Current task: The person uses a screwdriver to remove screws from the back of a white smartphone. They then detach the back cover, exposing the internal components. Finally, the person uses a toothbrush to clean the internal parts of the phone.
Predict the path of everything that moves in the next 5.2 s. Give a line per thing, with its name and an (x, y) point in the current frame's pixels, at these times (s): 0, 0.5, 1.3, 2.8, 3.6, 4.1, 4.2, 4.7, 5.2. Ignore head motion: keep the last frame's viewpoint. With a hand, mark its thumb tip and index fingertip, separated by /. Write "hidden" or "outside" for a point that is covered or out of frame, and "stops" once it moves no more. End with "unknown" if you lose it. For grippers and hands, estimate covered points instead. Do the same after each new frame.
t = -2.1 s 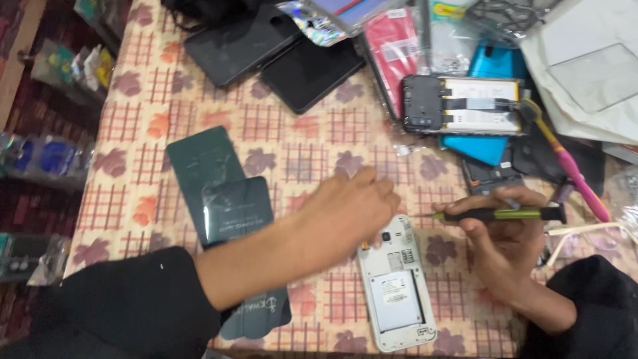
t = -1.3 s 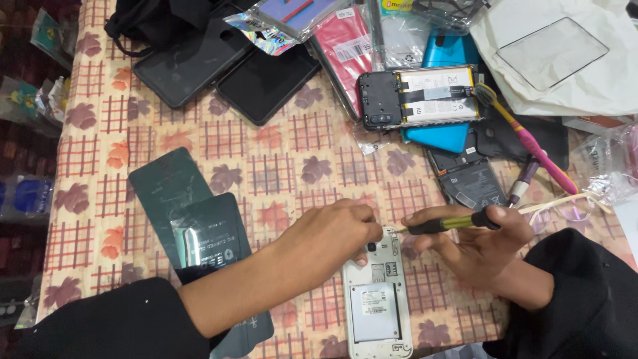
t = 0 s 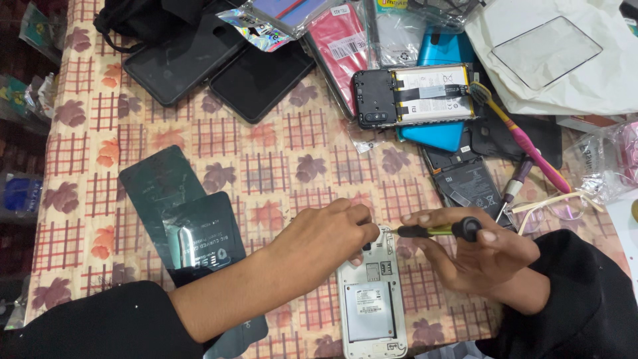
black and yellow-green screwdriver: (435, 230) (435, 249) (430, 247) (449, 245) (437, 248) (430, 244) (428, 240) (441, 246) (431, 244)
left hand: (353, 255)/(364, 237) (351, 256)/(360, 241) (353, 257)/(365, 240) (357, 257)/(367, 239) (358, 256)/(369, 240) (357, 257)/(368, 240) (356, 257)/(371, 235) (357, 257)/(369, 238) (343, 258)/(350, 230)
right hand: (423, 241)/(474, 230) (426, 271)/(487, 246) (430, 253)/(473, 247) (433, 268)/(430, 241) (445, 259)/(426, 240) (411, 249)/(455, 244) (411, 252)/(441, 239) (430, 263)/(416, 236) (488, 247)/(407, 234)

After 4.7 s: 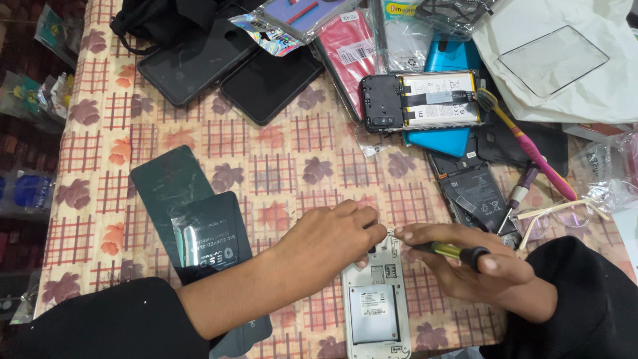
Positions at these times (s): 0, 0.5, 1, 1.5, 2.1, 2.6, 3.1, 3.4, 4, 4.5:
black and yellow-green screwdriver: (442, 248) (432, 246) (393, 233) (401, 233) (395, 243) (365, 258) (380, 247) (380, 245) (386, 240) (390, 239)
left hand: (358, 259)/(370, 239) (344, 259)/(351, 231) (349, 258)/(342, 231) (349, 262)/(337, 238) (348, 263)/(335, 239) (346, 267)/(345, 242) (347, 265)/(333, 232) (349, 262)/(338, 228) (349, 258)/(340, 227) (347, 255)/(339, 235)
right hand: (430, 265)/(417, 239) (488, 250)/(408, 236) (373, 244)/(422, 233) (377, 242)/(433, 229) (375, 249)/(422, 238) (371, 266)/(382, 262) (380, 255)/(411, 242) (372, 252)/(414, 240) (374, 249)/(420, 232) (381, 254)/(420, 239)

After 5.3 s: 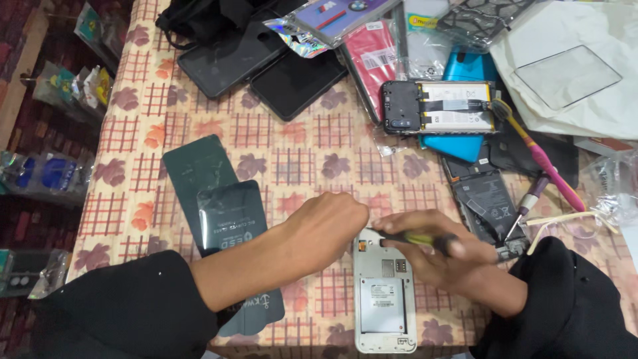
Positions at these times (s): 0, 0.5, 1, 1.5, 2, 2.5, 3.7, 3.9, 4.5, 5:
black and yellow-green screwdriver: (416, 237) (426, 221) (412, 214) (402, 218) (408, 212) (408, 214) (453, 180) (467, 197) (446, 218) (443, 227)
left hand: (345, 232)/(346, 227) (340, 243)/(352, 232) (344, 239)/(353, 226) (344, 240)/(351, 230) (339, 243)/(340, 235) (357, 243)/(358, 219) (380, 265)/(381, 233) (368, 246)/(369, 244) (356, 247)/(370, 240) (355, 249)/(369, 240)
right hand: (398, 248)/(449, 223) (408, 231)/(458, 219) (409, 234)/(406, 226) (400, 251)/(381, 250) (398, 268)/(375, 259) (401, 266)/(375, 260) (432, 204)/(477, 159) (426, 217)/(483, 178) (416, 239)/(475, 204) (412, 242)/(469, 215)

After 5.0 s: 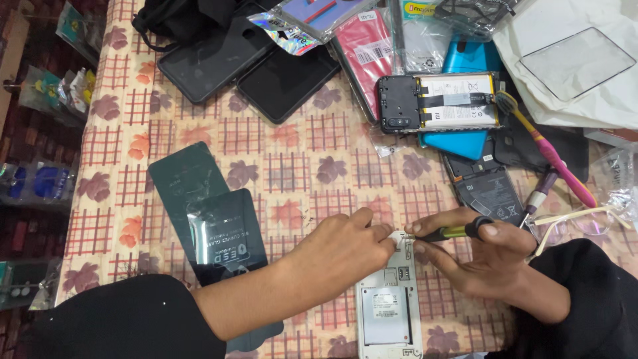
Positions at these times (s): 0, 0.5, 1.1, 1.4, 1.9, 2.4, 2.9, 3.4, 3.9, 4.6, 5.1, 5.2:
black and yellow-green screwdriver: (451, 232) (450, 238) (453, 230) (455, 235) (456, 239) (458, 241) (442, 251) (442, 253) (448, 248) (447, 256) (451, 249) (447, 251)
left hand: (358, 256)/(372, 246) (363, 256)/(373, 245) (361, 254)/(374, 243) (380, 264)/(380, 249) (374, 307)/(384, 240) (374, 301)/(385, 241) (376, 303)/(386, 243) (377, 302)/(386, 242) (373, 303)/(379, 242) stops
right hand: (418, 247)/(479, 222) (418, 250)/(443, 237) (430, 246)/(483, 222) (423, 248)/(484, 229) (444, 255)/(448, 230) (440, 262)/(449, 242) (414, 258)/(450, 251) (416, 258)/(454, 251) (421, 249)/(450, 247) (427, 256)/(459, 258) (429, 257)/(446, 252) (429, 261)/(439, 252)

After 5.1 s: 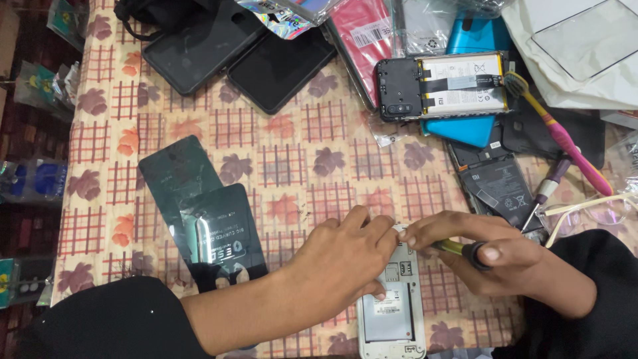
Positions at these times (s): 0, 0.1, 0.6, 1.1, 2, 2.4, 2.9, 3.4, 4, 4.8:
black and yellow-green screwdriver: (451, 246) (447, 248) (463, 247) (477, 245) (499, 240) (491, 241) (478, 233) (472, 232) (464, 237) (462, 235)
left hand: (374, 298)/(373, 244) (374, 299)/(374, 240) (375, 298)/(380, 241) (376, 288)/(379, 230) (378, 290)/(380, 225) (380, 290)/(379, 230) (389, 288)/(393, 231) (382, 281)/(378, 242) (380, 283)/(382, 235) (380, 282)/(381, 237)
right hand: (429, 254)/(445, 251) (429, 258)/(438, 250) (469, 258)/(436, 248) (509, 258)/(442, 240) (507, 255)/(457, 237) (547, 240)/(460, 235) (474, 253)/(465, 226) (490, 245)/(453, 232) (444, 255)/(454, 229) (439, 255)/(439, 235)

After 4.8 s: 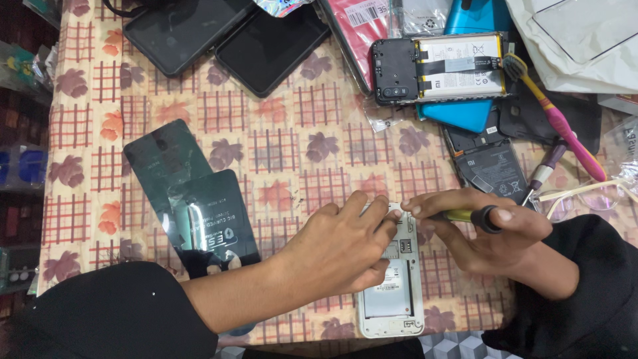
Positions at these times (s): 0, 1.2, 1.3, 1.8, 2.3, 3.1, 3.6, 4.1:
right hand: (433, 236)/(434, 215) (435, 236)/(436, 224) (435, 236)/(438, 219) (424, 224)/(487, 203) (418, 223)/(456, 200) (419, 220)/(468, 200) (420, 215)/(441, 202) (416, 218)/(446, 201)

